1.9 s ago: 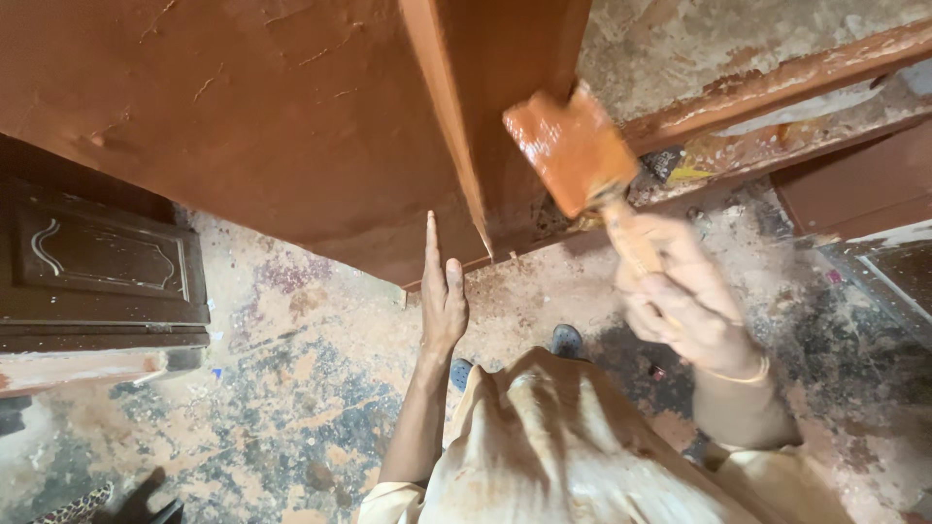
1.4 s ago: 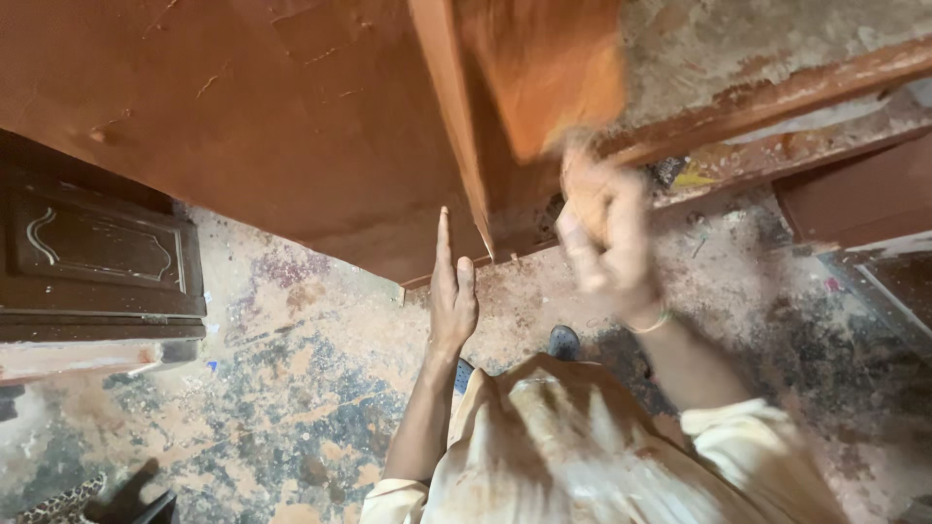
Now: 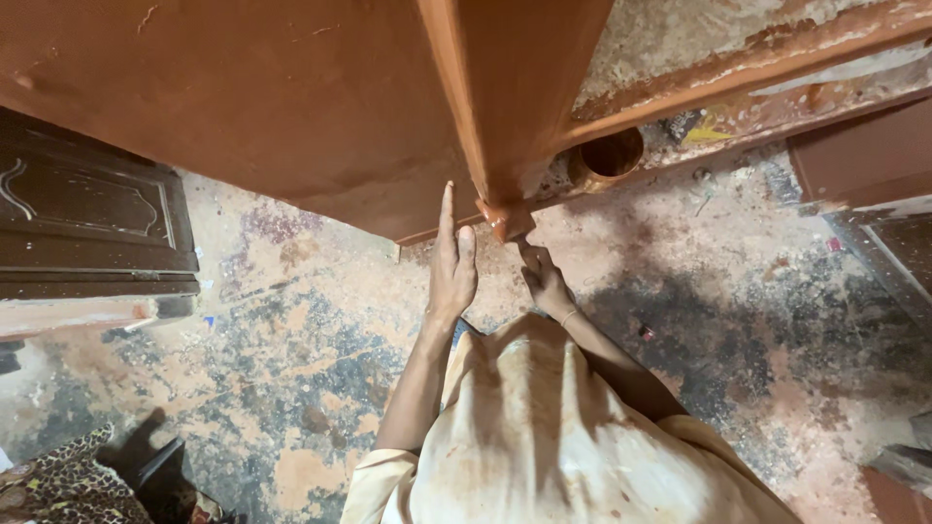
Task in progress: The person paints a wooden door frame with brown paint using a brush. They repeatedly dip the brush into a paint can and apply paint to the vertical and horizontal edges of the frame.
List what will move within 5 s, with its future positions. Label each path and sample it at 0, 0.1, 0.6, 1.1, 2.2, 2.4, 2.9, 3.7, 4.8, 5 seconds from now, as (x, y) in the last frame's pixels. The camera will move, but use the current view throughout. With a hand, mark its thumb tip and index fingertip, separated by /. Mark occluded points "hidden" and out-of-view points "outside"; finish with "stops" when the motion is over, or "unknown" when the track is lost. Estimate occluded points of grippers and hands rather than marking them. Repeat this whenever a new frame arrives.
wide paintbrush with wooden handle: (514, 230) (523, 243) (551, 214) (524, 222) (578, 200) (723, 158) (780, 135) outside outside (790, 123)
left hand: (468, 225)/(447, 186) (466, 226)/(445, 186) (465, 227)/(445, 188) (475, 225)/(456, 186) (473, 219)/(453, 181) (468, 218)/(447, 179) (473, 226)/(444, 185) (548, 236)/(502, 190) (534, 226)/(491, 182) (527, 227)/(486, 180)
right hand: (524, 267)/(527, 250) (530, 274)/(532, 254) (569, 265)/(566, 240) (535, 264)/(533, 245) (627, 259)/(609, 224) (744, 227)/(737, 206) (772, 198)/(769, 202) outside outside (755, 201)/(764, 207)

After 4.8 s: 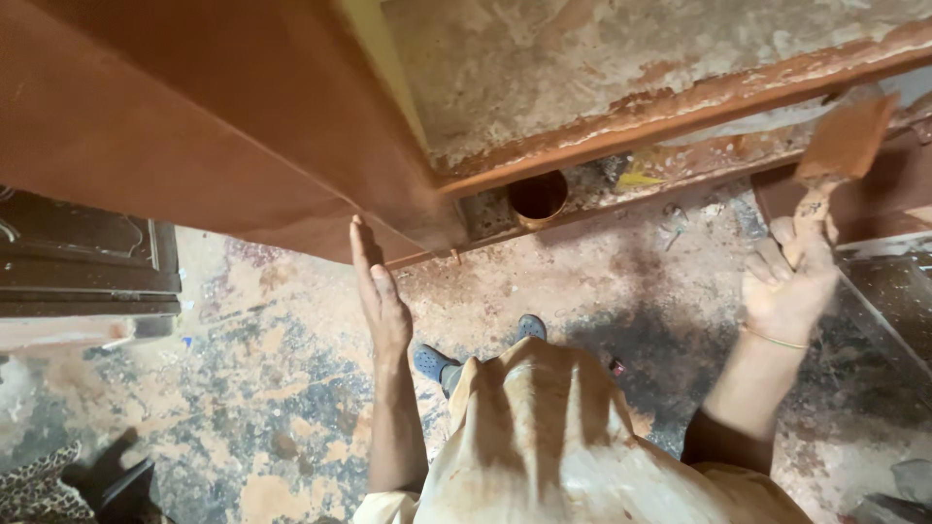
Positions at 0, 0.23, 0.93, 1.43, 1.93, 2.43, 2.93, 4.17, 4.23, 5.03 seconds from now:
wide paintbrush with wooden handle: (833, 160) (626, 171) (391, 199) (429, 255) (323, 178) (369, 234) (346, 218) (330, 191) (303, 156) (398, 260)
left hand: (377, 265)/(354, 222) (367, 265)/(347, 220) (307, 254)/(301, 211) (291, 256)/(285, 213) (279, 248)/(281, 201) (286, 245)/(289, 203) (300, 252)/(300, 208) (294, 250)/(291, 208) stops
right hand: (808, 217)/(803, 215) (603, 243)/(611, 248) (428, 291)/(418, 254) (445, 309)/(439, 274) (358, 309)/(353, 231) (395, 298)/(379, 261) (389, 295)/(366, 229) (377, 303)/(365, 223) (357, 301)/(350, 203) (422, 312)/(413, 273)

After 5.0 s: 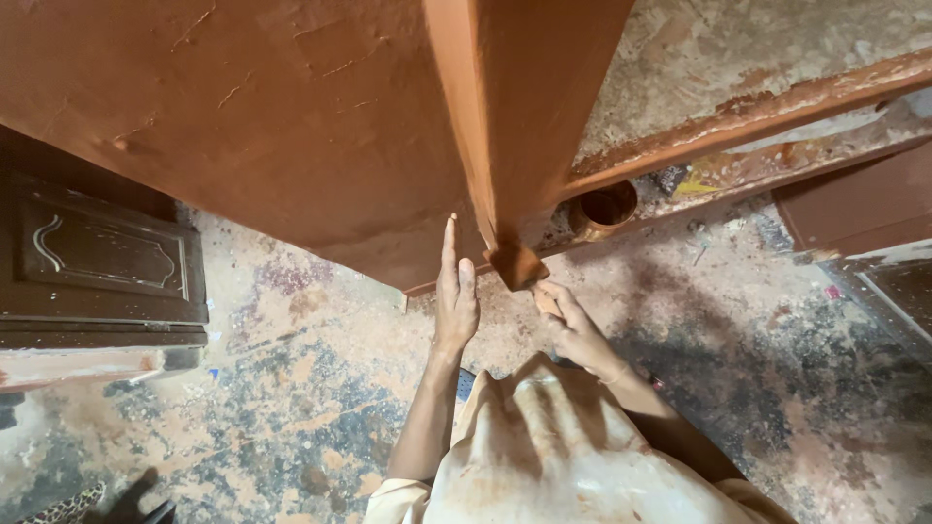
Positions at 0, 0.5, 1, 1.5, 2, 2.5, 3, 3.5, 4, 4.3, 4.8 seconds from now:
wide paintbrush with wooden handle: (524, 274) (628, 176) (572, 310) (501, 293) (458, 222) (491, 135) (456, 250) (364, 144) (470, 191) (467, 268) (418, 208)
left hand: (467, 258)/(449, 221) (476, 251)/(460, 212) (479, 239)/(459, 202) (424, 224)/(431, 178) (377, 219)/(410, 177) (361, 216)/(401, 177) (356, 218)/(396, 179) (354, 219)/(394, 177) (354, 214)/(393, 177) (353, 218)/(390, 177) (375, 221)/(406, 183)
right hand: (552, 324)/(541, 286) (642, 280)/(640, 226) (590, 344)/(586, 322) (490, 335)/(485, 317) (431, 286)/(438, 257) (404, 227)/(439, 184) (433, 266)/(441, 252) (353, 171)/(337, 136) (429, 239)/(432, 228) (441, 283)/(448, 278) (322, 341)/(331, 317)

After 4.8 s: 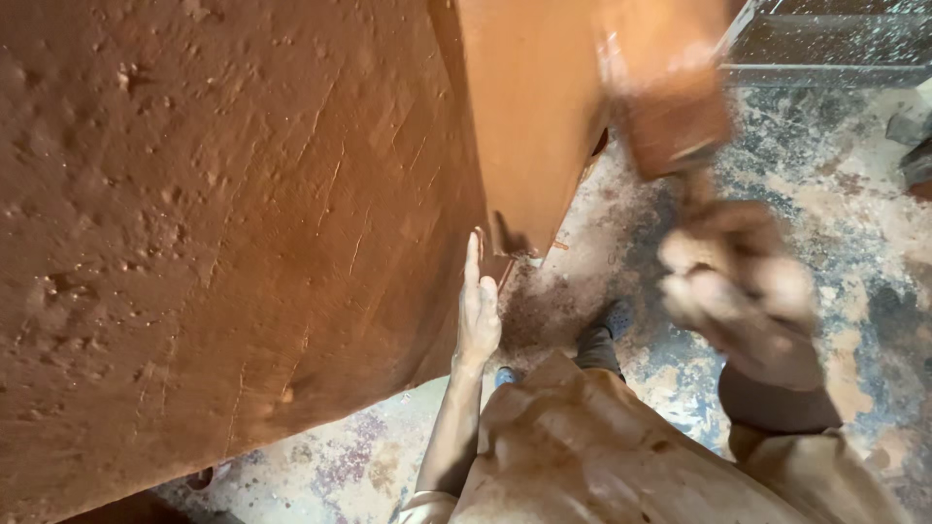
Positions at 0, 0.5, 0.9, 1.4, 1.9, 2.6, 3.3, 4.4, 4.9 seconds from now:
wide paintbrush with wooden handle: (676, 124) (579, 224) (555, 270) (827, 41) (555, 252) (672, 126) (521, 261) (501, 235) (492, 174)
left hand: (487, 277)/(470, 234) (488, 276)/(470, 236) (497, 276)/(482, 234) (494, 273)/(477, 232) (490, 275)/(474, 235) (493, 273)/(477, 234) (480, 285)/(466, 245) (458, 306)/(440, 265) (466, 304)/(440, 266)
right hand: (693, 296)/(696, 262) (568, 284)/(575, 268) (560, 312)/(557, 302) (789, 273)/(780, 170) (552, 306)/(554, 294) (663, 288)/(670, 268) (514, 303)/(515, 288) (521, 284)/(523, 280) (560, 232)/(542, 217)

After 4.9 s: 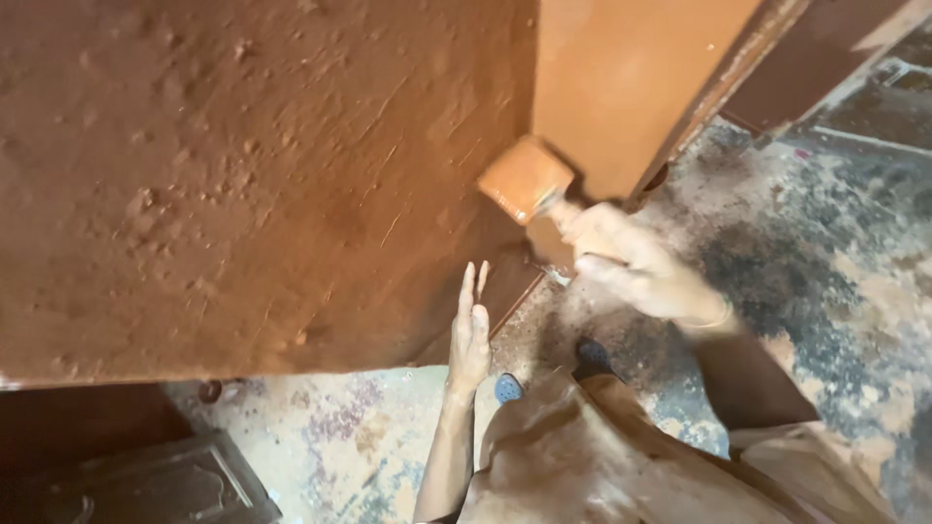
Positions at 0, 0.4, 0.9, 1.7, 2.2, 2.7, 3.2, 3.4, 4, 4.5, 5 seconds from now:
wide paintbrush with wooden handle: (540, 194) (513, 126) (523, 291) (508, 268) (552, 224) (550, 167) (555, 256) (612, 207) (552, 287) (574, 150) (528, 277)
left hand: (481, 306)/(467, 264) (491, 310)/(463, 269) (485, 337)/(439, 297) (490, 341)/(438, 311) (521, 323)/(472, 280) (536, 313)/(481, 259) (521, 311)/(472, 255) (518, 315)/(474, 255) (516, 312)/(472, 255) (517, 319)/(469, 263) (515, 326)/(467, 268)
right hand: (588, 265)/(575, 245) (566, 226)/(565, 211) (552, 326)/(540, 315) (541, 315)/(539, 307) (591, 280)/(579, 258) (559, 260)/(557, 234) (572, 320)/(562, 302) (617, 326)/(612, 301) (554, 334)/(550, 315) (578, 275)/(576, 244) (532, 327)/(531, 314)

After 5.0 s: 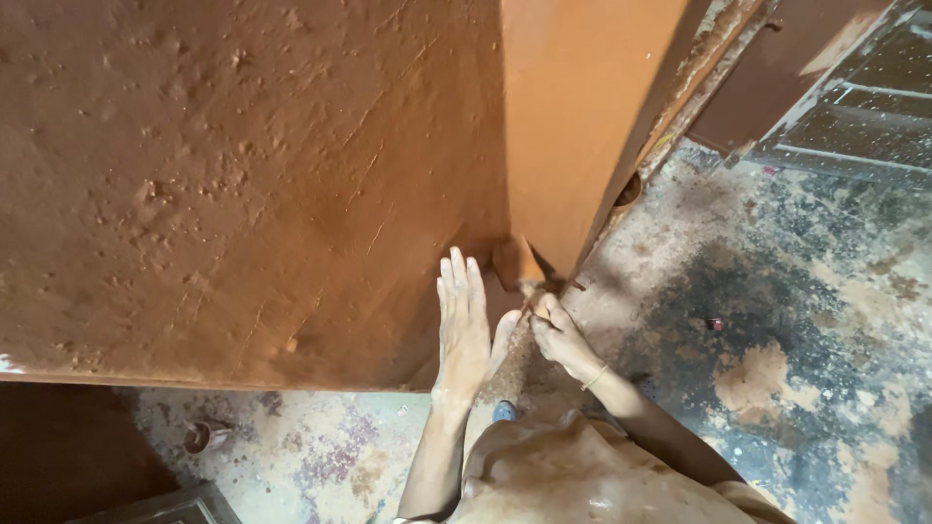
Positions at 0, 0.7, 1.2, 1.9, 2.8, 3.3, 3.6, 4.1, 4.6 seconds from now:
wide paintbrush with wooden handle: (524, 274) (549, 118) (533, 268) (546, 142) (518, 243) (508, 266) (533, 304) (552, 143) (538, 303)
left hand: (517, 312)/(466, 260) (516, 313)/(464, 260) (513, 311)/(461, 259) (516, 299)/(465, 244) (506, 314)/(456, 264) (504, 320)/(452, 268) (506, 324)/(455, 270) (502, 323)/(451, 272) (506, 320)/(458, 269)
right hand: (533, 322)/(530, 309) (564, 235)/(564, 214) (546, 322)/(540, 294) (580, 242)/(578, 189) (573, 279)/(536, 256) (548, 304)/(528, 278) (564, 334)/(532, 318) (599, 220)/(596, 190) (580, 330)/(548, 304)

